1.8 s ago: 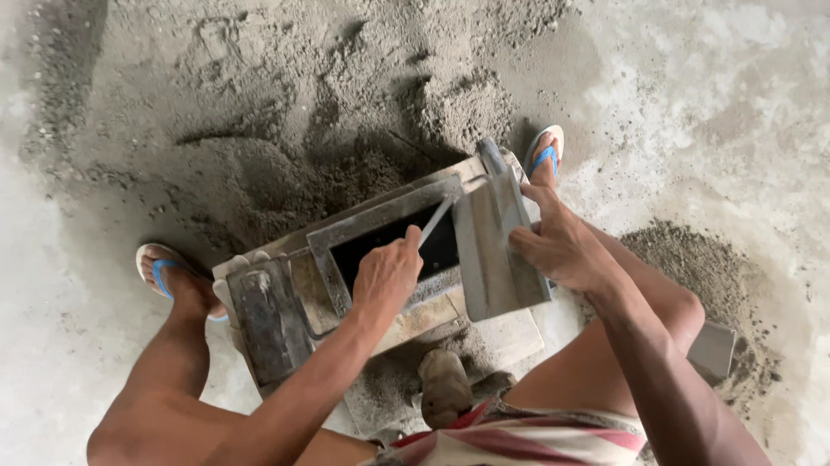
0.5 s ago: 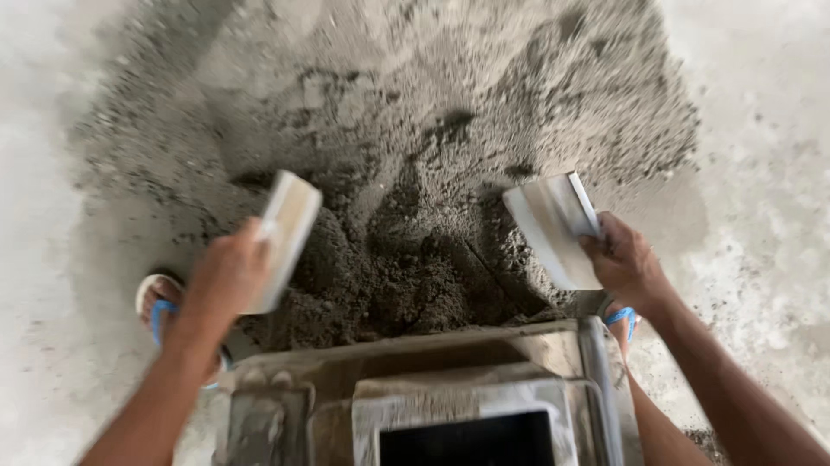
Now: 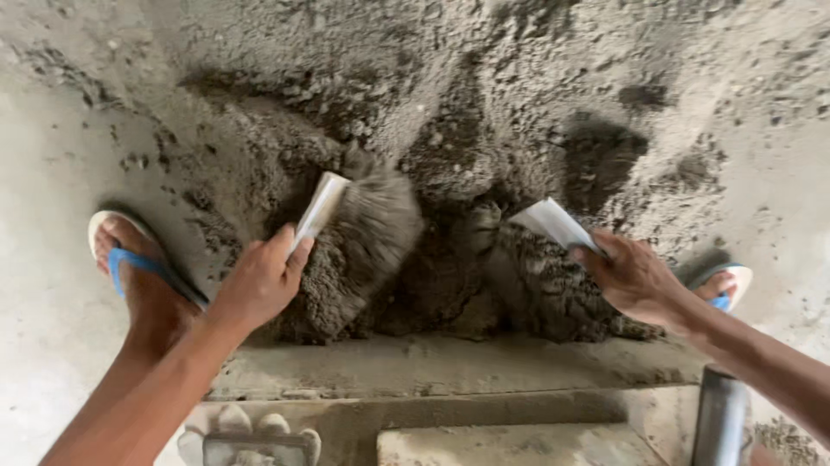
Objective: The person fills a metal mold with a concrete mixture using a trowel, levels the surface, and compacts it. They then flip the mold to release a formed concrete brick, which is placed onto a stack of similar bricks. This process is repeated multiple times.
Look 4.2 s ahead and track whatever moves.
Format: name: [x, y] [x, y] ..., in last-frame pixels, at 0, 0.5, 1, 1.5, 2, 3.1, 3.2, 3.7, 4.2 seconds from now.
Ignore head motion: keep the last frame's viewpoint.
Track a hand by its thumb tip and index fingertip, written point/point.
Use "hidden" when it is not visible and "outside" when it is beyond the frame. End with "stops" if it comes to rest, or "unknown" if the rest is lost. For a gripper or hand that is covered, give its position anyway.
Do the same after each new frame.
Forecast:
tan-stained metal scraper: [315, 217] [240, 247] [319, 250] [364, 406] hidden outside outside hidden outside
streaked gray metal scraper: [555, 228] [539, 230] [492, 227] [595, 267] outside outside [667, 456] outside outside
left hand: [307, 256]/[298, 223] [241, 270]/[211, 294] [328, 272]/[325, 278] [384, 341]/[383, 345] outside outside/[382, 439] outside/[374, 430] outside outside
right hand: [575, 251]/[583, 263] [557, 256]/[556, 273] [494, 249]/[492, 246] [574, 297]/[547, 277] outside outside/[742, 455] [672, 440]/[665, 396] outside/[507, 451] outside

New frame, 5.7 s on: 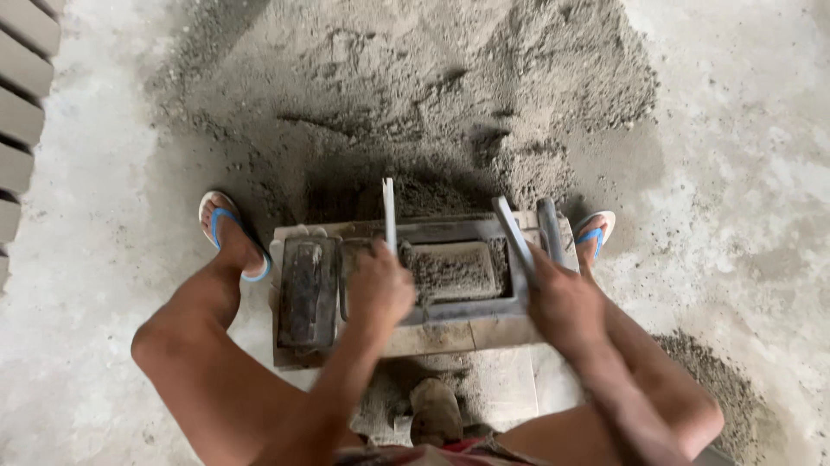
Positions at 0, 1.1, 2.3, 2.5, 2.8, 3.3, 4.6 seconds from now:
tan-stained metal scraper: [389, 227] [360, 198] [406, 172] stops
streaked gray metal scraper: [515, 239] [565, 232] [473, 170] stops
wooden press block with handle: hidden hidden [239, 439] [242, 445] [208, 418] [347, 240] [457, 266]
gray metal pipe: [551, 239] [551, 239] [551, 239] [551, 239] [551, 239] [551, 239] [510, 323]
left hand: [403, 272]/[379, 247] [347, 205]/[323, 208] [215, 374]/[193, 357] [283, 427]/[253, 417] [235, 410]/[211, 404] [387, 256]/[370, 215] [420, 300]/[415, 233]
right hand: [540, 293]/[526, 251] [551, 241]/[556, 253] [149, 308]/[127, 310] [177, 395]/[189, 393] [125, 387]/[140, 385] [540, 230]/[562, 182] [518, 250]/[508, 257]

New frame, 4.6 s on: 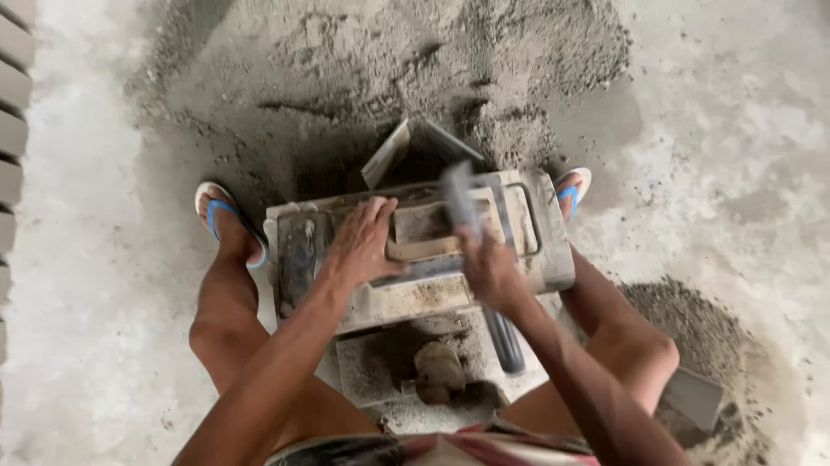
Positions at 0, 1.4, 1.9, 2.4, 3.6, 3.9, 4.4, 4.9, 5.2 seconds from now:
blue-gray metal scraper: [694, 397] [694, 397] [694, 397] [694, 397] [694, 397] [694, 397] [658, 390] [628, 383] [604, 367]
wooden press block with handle: [434, 228] [437, 228] [438, 230] [392, 211] [276, 423] stops
gray metal pipe: [482, 268] [490, 299] [513, 225] [519, 210] stops
left hand: [405, 267]/[393, 203] [410, 267]/[394, 204] [450, 244]/[441, 201] [386, 243]/[379, 197] [384, 272]/[359, 238] [503, 241]/[459, 206] [759, 314]/[729, 311] [770, 359]/[726, 357] [762, 344]/[722, 344]
right hand: [480, 197]/[475, 207] [465, 241]/[462, 275] [521, 214]/[514, 212] [427, 237]/[408, 190] [437, 184]/[455, 150] [529, 224]/[504, 207] [692, 373]/[706, 361] [570, 376]/[569, 378] [577, 348]/[566, 352]

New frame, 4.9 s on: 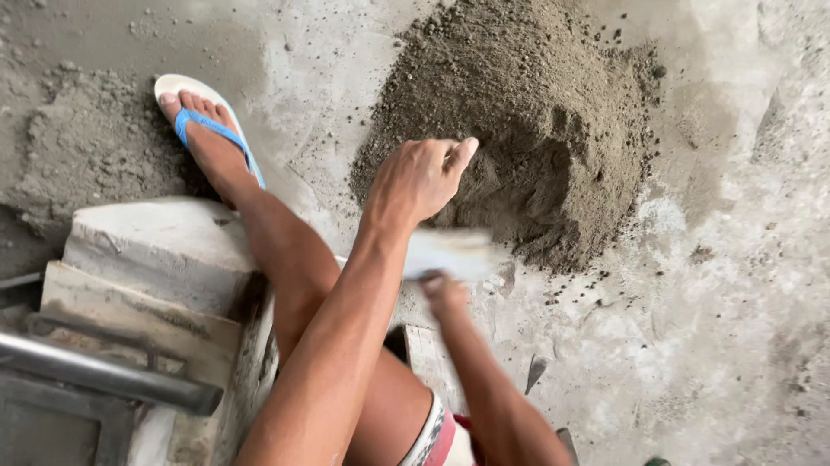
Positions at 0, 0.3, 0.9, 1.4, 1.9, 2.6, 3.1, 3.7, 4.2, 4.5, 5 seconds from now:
blue-gray metal scraper: [447, 255] [438, 236] [470, 203] outside outside outside outside outside outside outside outside
left hand: [470, 146]/[454, 172] [445, 140]/[437, 162] [272, 216]/[290, 178] outside outside outside outside outside outside outside outside
right hand: [420, 285]/[425, 282] [418, 226]/[419, 233] [468, 229]/[491, 227] outside outside outside outside outside outside [20, 447]/outside outside

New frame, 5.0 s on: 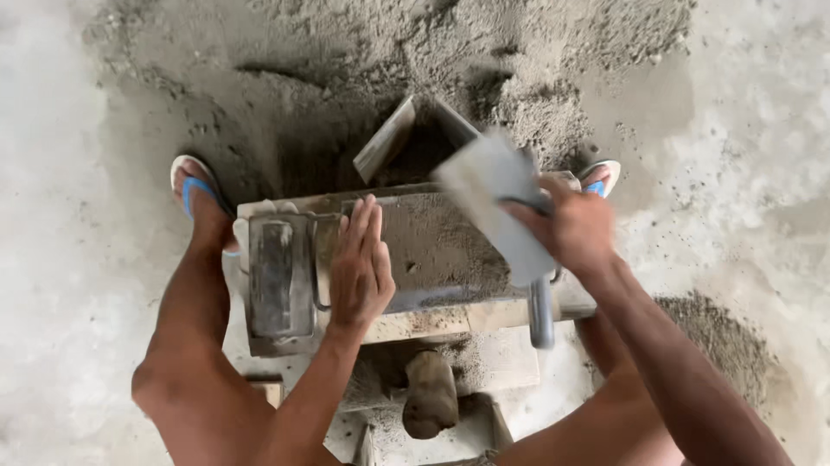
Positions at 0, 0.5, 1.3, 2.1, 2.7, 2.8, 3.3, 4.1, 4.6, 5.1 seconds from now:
blue-gray metal scraper: [499, 207] [516, 239] [545, 261] [718, 410] [689, 414] stops
gray metal pipe: [539, 295] [539, 295] [539, 295] [539, 295] [539, 295] [539, 295] [539, 295] [527, 262] [525, 255] [559, 323]
dark metal press plate with handle: [279, 274] [279, 274] [279, 274] [279, 274] [279, 274] [279, 274] [279, 274] [428, 255] [440, 250] [439, 250]
left hand: [382, 246]/[381, 209] [375, 253]/[372, 216] [398, 204]/[438, 164] [763, 348]/[756, 346] [257, 268]/[288, 257] [246, 268]/[275, 258] [261, 259]/[236, 260] [428, 283]/[410, 245] [446, 277]/[433, 242] [475, 273]/[436, 229]
right hand: [507, 211]/[535, 184] [529, 241]/[549, 228] [559, 290]/[571, 274] [735, 383]/[750, 373] [375, 283]/[372, 274] [376, 275]/[379, 276] [387, 214]/[404, 168] [547, 273]/[539, 272] [553, 265]/[546, 258] [565, 273]/[563, 264]

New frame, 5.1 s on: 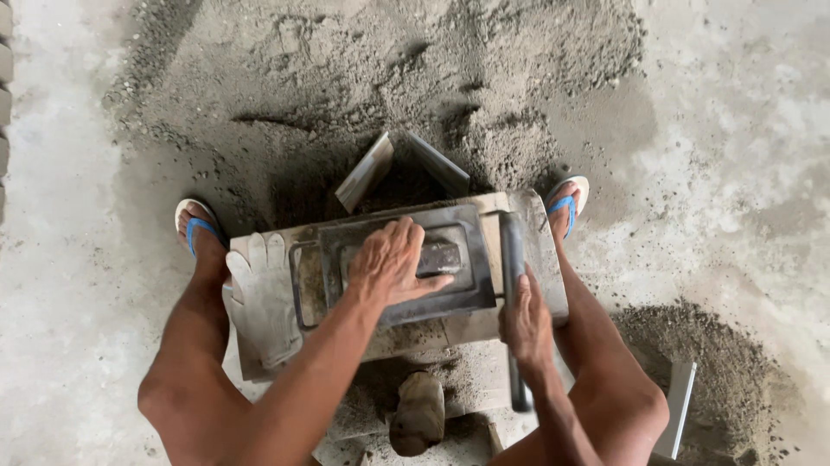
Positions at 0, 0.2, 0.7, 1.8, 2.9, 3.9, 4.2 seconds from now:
rectangular metal brick mold: [406, 265] [406, 265] [406, 265] [406, 265] [406, 277] [423, 420] [427, 446]
gray metal pipe: [516, 311] [494, 237] [441, 301] [437, 287] [546, 248] stops
dark metal press plate with handle: [415, 259] [410, 260] [398, 271] [399, 269] [406, 275] [419, 430] [428, 457]
left hand: [447, 276]/[411, 240] [444, 282]/[410, 237] [389, 299]/[365, 229] [387, 301]/[367, 235] [296, 251]/[303, 275] [324, 352]/[311, 350] [318, 401]/[320, 427]
right hand: [523, 268]/[526, 262] [477, 235]/[483, 269] [414, 296]/[409, 284] [415, 293]/[423, 301] [495, 220]/[490, 217] [514, 381]/[501, 409] [543, 379]/[529, 404]

